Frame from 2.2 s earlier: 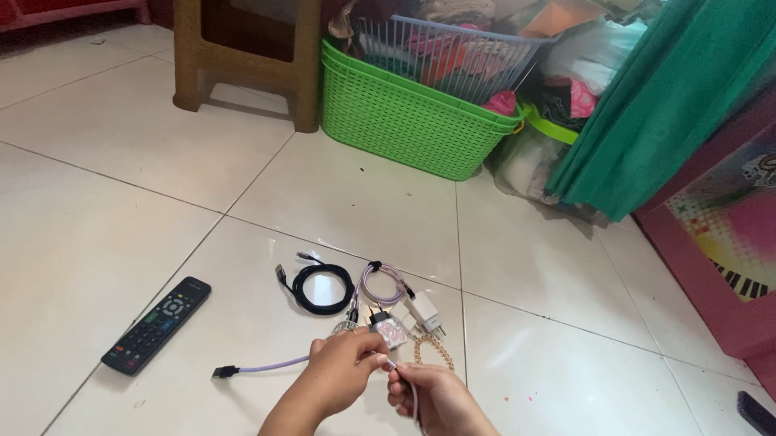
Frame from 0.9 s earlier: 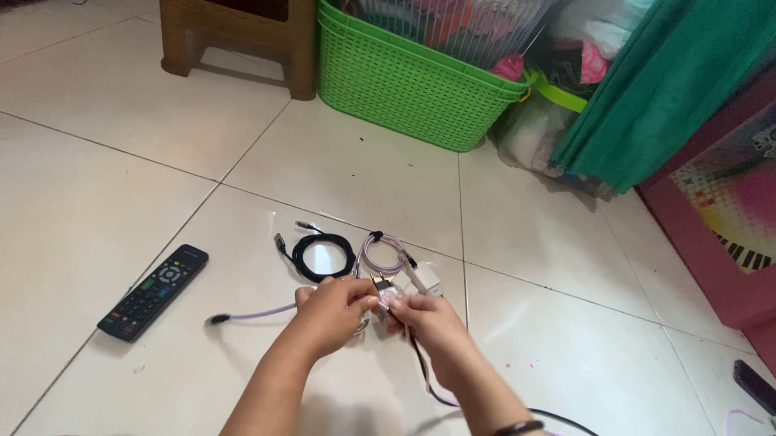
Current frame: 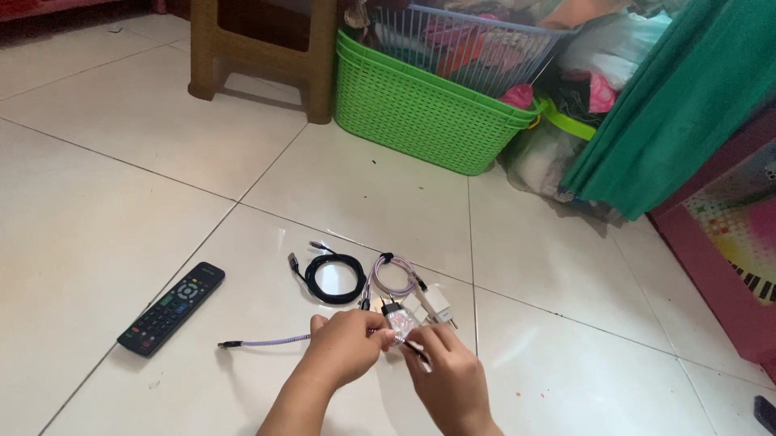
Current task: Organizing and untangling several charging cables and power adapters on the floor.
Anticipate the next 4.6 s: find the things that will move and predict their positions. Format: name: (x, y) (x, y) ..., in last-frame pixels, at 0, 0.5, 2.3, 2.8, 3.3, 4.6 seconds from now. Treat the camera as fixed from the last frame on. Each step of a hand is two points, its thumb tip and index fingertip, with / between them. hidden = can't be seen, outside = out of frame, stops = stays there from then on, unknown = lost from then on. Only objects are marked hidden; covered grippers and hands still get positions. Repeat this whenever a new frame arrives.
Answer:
black USB charging cable: (416, 352) (409, 376) (449, 330) (432, 346) (433, 351) (442, 334)
lilac spiral cable protector: (400, 342) (421, 396) (496, 339) (479, 347) (465, 337) (423, 315)
left hand: (391, 332)/(386, 351) (387, 341)/(385, 352) (375, 256)/(373, 260) (376, 256)/(370, 261) (390, 259)/(386, 266) (427, 306)/(417, 317)
right hand: (404, 351)/(413, 341) (408, 348)/(403, 357) unknown

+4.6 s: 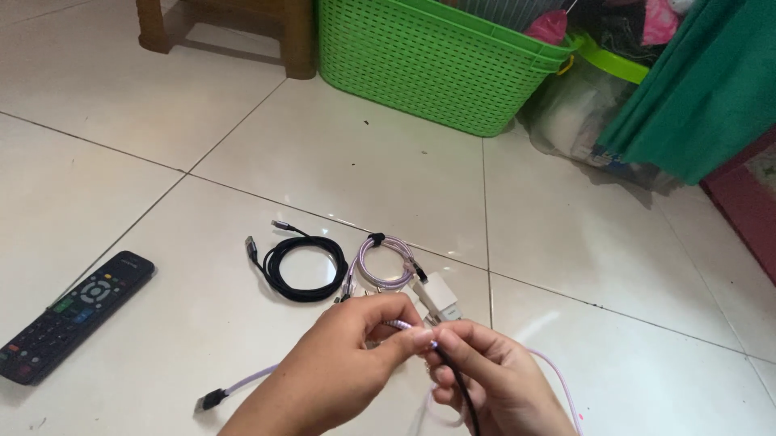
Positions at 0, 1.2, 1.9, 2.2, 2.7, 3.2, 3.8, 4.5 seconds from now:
black USB charging cable: (456, 373) outside (530, 424) (551, 397) (496, 379) (452, 383) (488, 370) outside
lilac spiral cable protector: (427, 344) (466, 425) outside outside (488, 393) (458, 407) (479, 371) outside
left hand: (430, 339)/(417, 352) (486, 421)/(460, 411) (500, 413)/(473, 412) (526, 396)/(495, 383) (491, 359)/(464, 361) (442, 378)/(418, 371) (482, 356)/(447, 364) outside
right hand: (449, 340)/(431, 342) outside/(483, 418) outside/(533, 416) (531, 417)/(560, 397) (510, 377)/(492, 371) (468, 395)/(463, 376) (492, 383)/(509, 362) outside

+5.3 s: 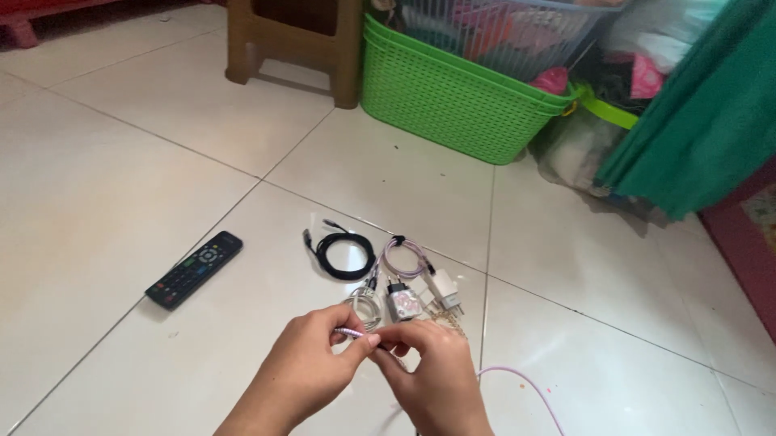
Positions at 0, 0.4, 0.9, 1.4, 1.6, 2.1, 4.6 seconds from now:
black USB charging cable: (383, 346) (361, 339) (347, 312) (338, 308) (344, 313) (351, 344) (392, 359)
lilac spiral cable protector: (503, 369) (485, 360) (327, 308) (314, 312) (321, 318) (328, 350) (503, 352)
left hand: (377, 336)/(356, 340) (361, 330)/(345, 333) (341, 306)/(333, 305) (334, 302)/(323, 309) (340, 320)/(325, 324) (352, 350)/(339, 360) (343, 333)/(333, 352)
right hand: (368, 353)/(377, 333) (362, 347)/(368, 332) (348, 315)/(357, 306) (347, 313)/(347, 301) (349, 325)/(349, 313) (362, 350)/(360, 338) unknown

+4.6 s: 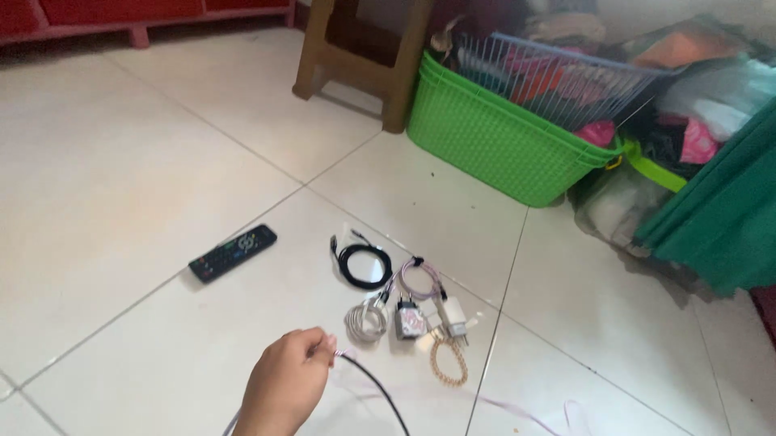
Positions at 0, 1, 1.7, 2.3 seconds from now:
black USB charging cable: (378, 385) (328, 385) (372, 399) (361, 399)
lilac spiral cable protector: (497, 405) (452, 419) (339, 382) (343, 388)
left hand: (334, 346)/(321, 363) (318, 371)/(312, 403) (325, 365)/(322, 390) (330, 373)/(327, 397)

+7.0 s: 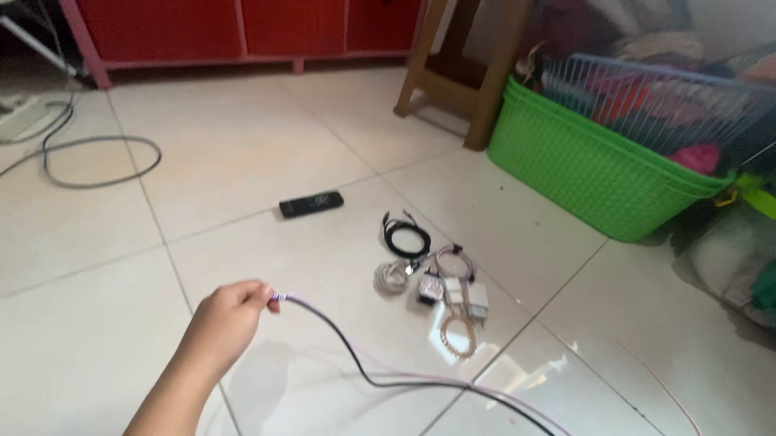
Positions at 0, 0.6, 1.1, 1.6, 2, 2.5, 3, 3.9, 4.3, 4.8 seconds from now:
black USB charging cable: (370, 380) (387, 394) (408, 401) (406, 349) (398, 356) (410, 378) (395, 386) (382, 375) (392, 390) (435, 321)
lilac spiral cable protector: (449, 380) (443, 374) (448, 374) (381, 337) (390, 353) (393, 368) (387, 361) (382, 350) (390, 376) (384, 377)
left hand: (265, 284)/(270, 302) (298, 297)/(304, 317) (347, 332)/(339, 337) (369, 341)/(366, 344) (377, 356)/(374, 361) (387, 365)/(379, 366) (381, 383)/(371, 382) (362, 372)/(351, 382) (384, 381)/(384, 384) (408, 301)/(407, 306)

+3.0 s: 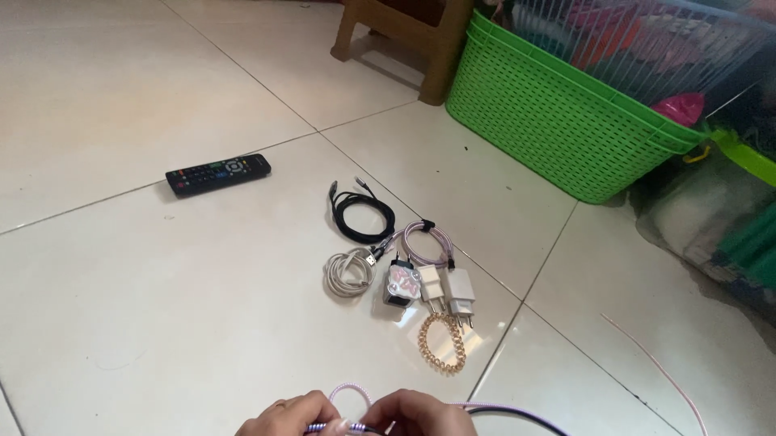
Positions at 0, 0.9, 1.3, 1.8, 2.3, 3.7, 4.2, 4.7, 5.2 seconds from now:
black USB charging cable: (366, 429) (347, 421) (362, 433) (426, 356) outside outside (421, 382) outside (409, 397)
lilac spiral cable protector: (352, 394) (345, 383) (357, 413) outside outside (538, 433) outside outside outside
left hand: (345, 423)/(331, 421) (319, 422)/outside (351, 430)/(351, 429) (382, 323)/(381, 328) (366, 381)/(353, 375) (372, 361)/(334, 367) (379, 353)/(352, 362) (369, 373)/(356, 371) (361, 360)/(343, 389)
right hand: (369, 426)/(372, 413) (359, 418)/(356, 410) (370, 421)/(364, 434) (386, 360)/(399, 329) (383, 359)/(379, 361) outside/(766, 292) (380, 370)/(396, 351) (373, 384)/(351, 389) (375, 383)/(382, 373)

